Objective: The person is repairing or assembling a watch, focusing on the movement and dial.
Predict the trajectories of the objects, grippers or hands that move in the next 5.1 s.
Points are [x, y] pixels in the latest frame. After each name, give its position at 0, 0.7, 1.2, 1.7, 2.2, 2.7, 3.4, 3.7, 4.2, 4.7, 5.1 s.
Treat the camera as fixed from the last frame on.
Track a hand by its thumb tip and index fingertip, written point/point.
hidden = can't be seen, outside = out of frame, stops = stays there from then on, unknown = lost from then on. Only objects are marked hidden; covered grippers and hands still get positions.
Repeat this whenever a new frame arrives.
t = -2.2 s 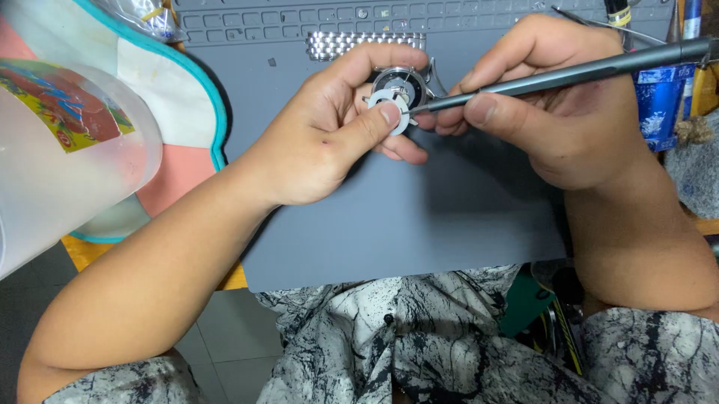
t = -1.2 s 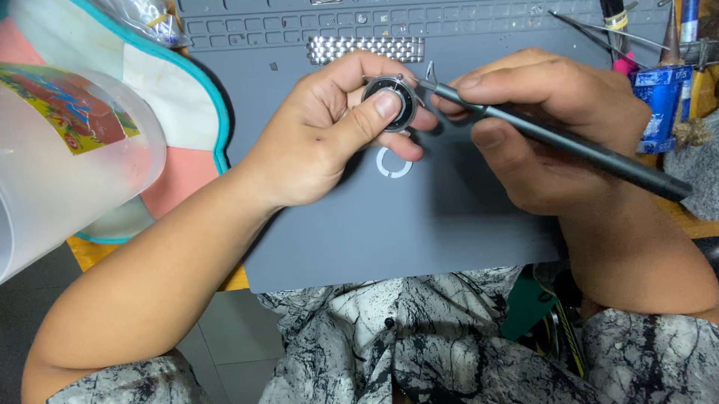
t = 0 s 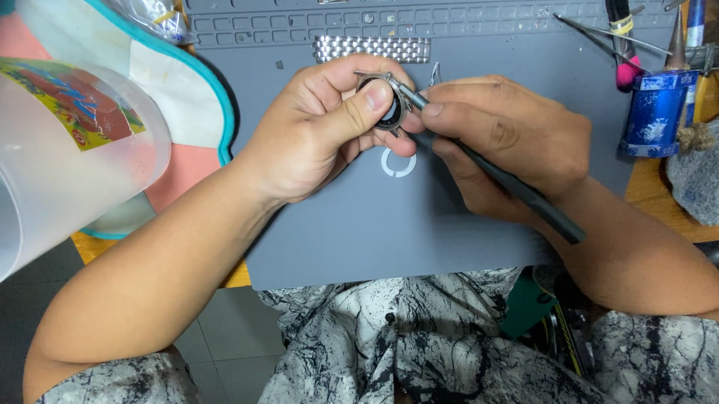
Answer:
steel watch case: [382, 103] [380, 103] [379, 104] [403, 137] [409, 124] [409, 107] [402, 96] [397, 98] [392, 91] stops
dark gray precision screwdriver: [490, 165] [474, 160] [481, 163] [516, 106] [569, 32] [575, 59] [584, 98] [571, 132] [551, 139] [523, 151] [554, 92]
black watch dial with movement: [385, 107] [383, 106] [383, 106] [403, 137] [409, 124] [408, 107] [402, 96] [397, 98] [392, 91] stops
left hand: [379, 96]/[405, 87] [374, 94]/[404, 77] [374, 94]/[406, 85] [416, 137]/[429, 140] [398, 134]/[436, 110] [388, 121]/[428, 77] [397, 108]/[422, 72] [398, 109]/[420, 80] [392, 99]/[415, 72] [390, 97]/[407, 63] [390, 93]/[409, 64]
right hand: [425, 134]/[421, 116] [419, 128]/[414, 114] [427, 130]/[429, 115] [456, 103]/[469, 90] [512, 23]/[519, 15] unknown

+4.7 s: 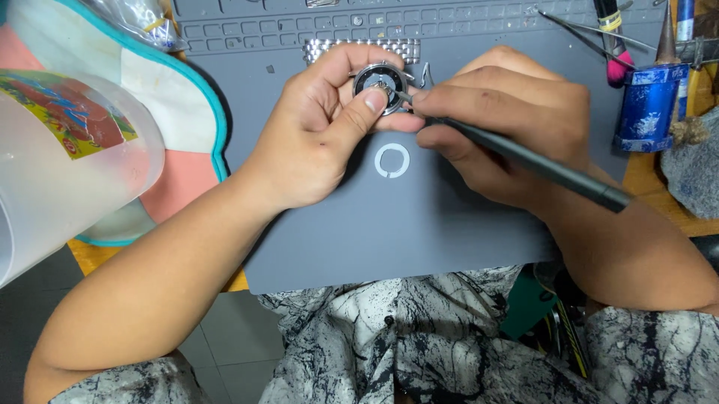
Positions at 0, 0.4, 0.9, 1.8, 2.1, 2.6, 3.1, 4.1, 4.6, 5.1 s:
steel watch case: [381, 89] [379, 89] [384, 91] [360, 110] [366, 134] [360, 126] [381, 162] [400, 104] [407, 106] [407, 103]
dark gray precision screwdriver: [515, 151] [544, 91] [552, 68] [536, 139] [533, 116] [463, 102] [425, 71] [543, 148] [542, 154] [549, 132]
black watch dial with movement: [381, 89] [379, 88] [384, 91] [355, 105] [365, 134] [374, 147] [383, 160] [401, 103] stops
left hand: [380, 99]/[396, 64] [380, 94]/[399, 65] [383, 98]/[403, 69] [394, 109]/[409, 95] [406, 134]/[407, 140] [389, 118]/[413, 93] [411, 174]/[412, 174] [392, 144]/[417, 67] [404, 140]/[423, 63] [409, 139]/[424, 62]
right hand: [410, 135]/[419, 108] [435, 105]/[430, 89] [458, 86]/[441, 75] [468, 136]/[445, 132] [465, 115]/[467, 93] [418, 67]/[442, 65] [398, 14]/[397, 13] [485, 136]/[477, 92] [467, 136]/[465, 119] [485, 139]/[471, 115]

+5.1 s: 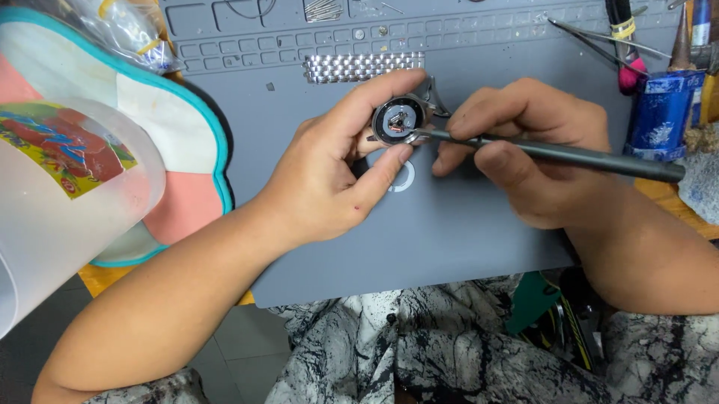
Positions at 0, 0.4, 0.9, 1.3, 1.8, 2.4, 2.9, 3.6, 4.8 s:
steel watch case: [399, 120] [403, 115] [399, 112] [404, 111] [406, 116] [412, 112] [384, 116] [409, 141] [418, 124]
dark gray precision screwdriver: [550, 153] [554, 151] [563, 129] [557, 137] [566, 152] [483, 166] [492, 170] [538, 75] [600, 98]
black watch dial with movement: [399, 120] [402, 115] [397, 117] [394, 124] [388, 127] [398, 146] [483, 129] [487, 133] [487, 133]
left hand: [402, 156]/[416, 78] [393, 150]/[414, 69] [396, 153]/[410, 64] [396, 153]/[418, 76] [396, 149]/[403, 117] [403, 158]/[415, 144] [377, 122]/[388, 85] [403, 146]/[415, 125] [408, 128]/[402, 126]
right hand: [482, 158]/[467, 131] [477, 144]/[477, 116] [499, 135]/[473, 123] [492, 147]/[467, 132] [494, 154]/[476, 143] [418, 162]/[437, 143] [505, 157]/[486, 142] [546, 108]/[526, 98] [437, 129]/[436, 117]

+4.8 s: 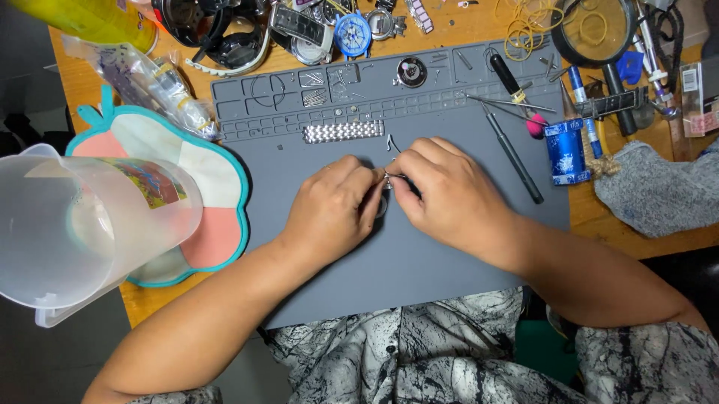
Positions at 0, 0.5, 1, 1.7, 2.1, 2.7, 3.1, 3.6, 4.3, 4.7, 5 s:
clear watch crystal with blue writing: hidden hidden [395, 174] [389, 182] [442, 145] [431, 141] [434, 166] [400, 205] [393, 205] [385, 186] [383, 178]
metal tweezers: [515, 104] [515, 104] [515, 104] [515, 104] [515, 104] [515, 104] [515, 104] [515, 104] [484, 110] [498, 103] [421, 180]
left hand: [379, 183]/[374, 181] [380, 182]/[374, 181] [382, 197]/[378, 146] [376, 188]/[382, 170] [378, 186]/[382, 163] [373, 180]/[381, 159] [389, 188]/[390, 169] [403, 220]/[396, 177] [404, 220]/[391, 183] [395, 205]/[379, 163] [395, 199]/[382, 159]
right hand: [399, 182]/[395, 174] [398, 182]/[399, 177] [411, 177]/[408, 168] [416, 199]/[396, 176] [449, 141]/[435, 136] [440, 152]/[430, 120] [438, 171]/[434, 156] [423, 207]/[418, 185] [495, 133]/[492, 115] [503, 114]/[497, 100] [434, 184]/[418, 169]

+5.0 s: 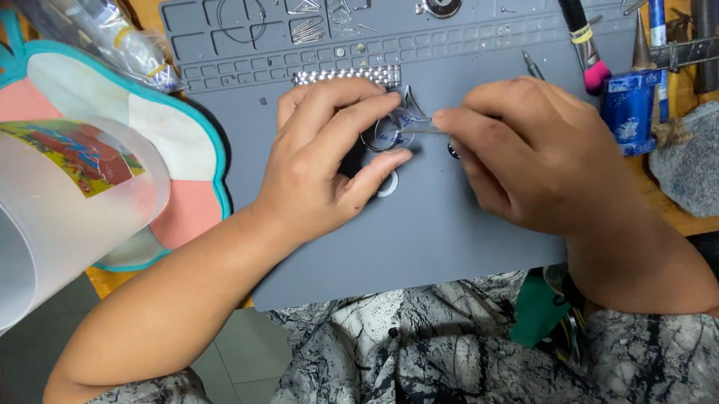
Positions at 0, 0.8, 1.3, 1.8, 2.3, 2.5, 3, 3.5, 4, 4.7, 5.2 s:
clear watch crystal with blue writing: [394, 128] [393, 139] [414, 158] [413, 156] [412, 156] [412, 155] [372, 135] [388, 127] [420, 164] [414, 170] [414, 180]
metal tweezers: [444, 131] [466, 141] [476, 178] [478, 176] [487, 187] [480, 183] [554, 63] [535, 66] [519, 68] stops
left hand: [408, 156]/[394, 102] [412, 163]/[389, 113] [421, 183]/[418, 128] [423, 182]/[416, 130] [421, 181]/[416, 129] [422, 180]/[415, 127] [387, 145]/[389, 112] [382, 138]/[389, 130] [401, 185]/[400, 141] [393, 173]/[399, 147] [396, 168]/[406, 114]
right hand: [459, 136]/[442, 117] [466, 142]/[454, 128] [462, 190]/[491, 167] [450, 191]/[475, 161] [456, 198]/[481, 172] [458, 197]/[472, 170] [535, 53]/[529, 35] [472, 107]/[476, 63] [428, 167]/[439, 166] [426, 171]/[442, 176] [421, 199]/[416, 201]

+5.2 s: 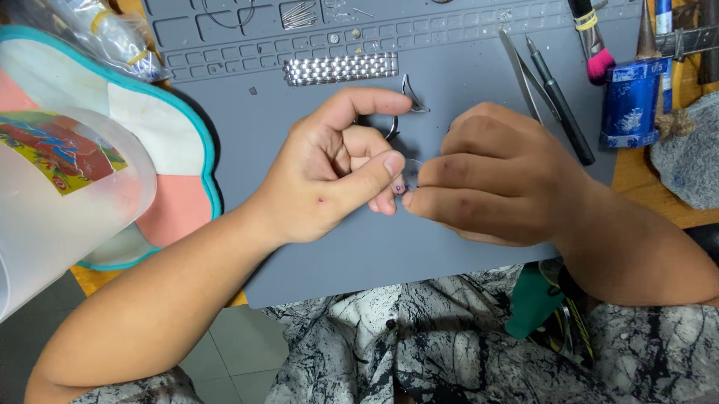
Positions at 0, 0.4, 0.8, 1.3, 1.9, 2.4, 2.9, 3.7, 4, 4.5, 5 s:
dark gray precision screwdriver: [559, 103] [559, 103] [559, 103] [559, 103] [559, 103] [559, 103] [559, 103] [540, 74] [566, 57] [563, 187] [519, 216]
black watch dial with movement: [464, 134] [464, 134] [464, 134] [469, 141] [418, 169] [413, 156] [396, 135] [389, 139] [385, 137] [383, 148] [368, 144]
clear watch crystal with blue writing: [411, 178] [434, 144] [454, 113] [481, 71] [481, 71] [481, 71] [481, 71] [481, 71] [481, 71] [481, 71] hidden
left hand: [393, 166]/[403, 110] [366, 135]/[377, 109] [371, 135]/[381, 115] [375, 145]/[384, 120] [413, 203]/[420, 145] [397, 179]/[401, 156] [385, 161]/[384, 124] [385, 170]/[392, 103] [386, 168]/[387, 101] [390, 175]/[395, 108] [375, 177]/[371, 110]
right hand: [419, 198]/[414, 200] [478, 126]/[462, 122] [499, 89]/[479, 86] [473, 150]/[471, 145] [424, 175]/[431, 182] [423, 138]/[431, 129] [558, 65]/[576, 20] [546, 90]/[545, 63] [566, 72]/[562, 46] [585, 109]/[578, 99] [510, 136]/[490, 105]

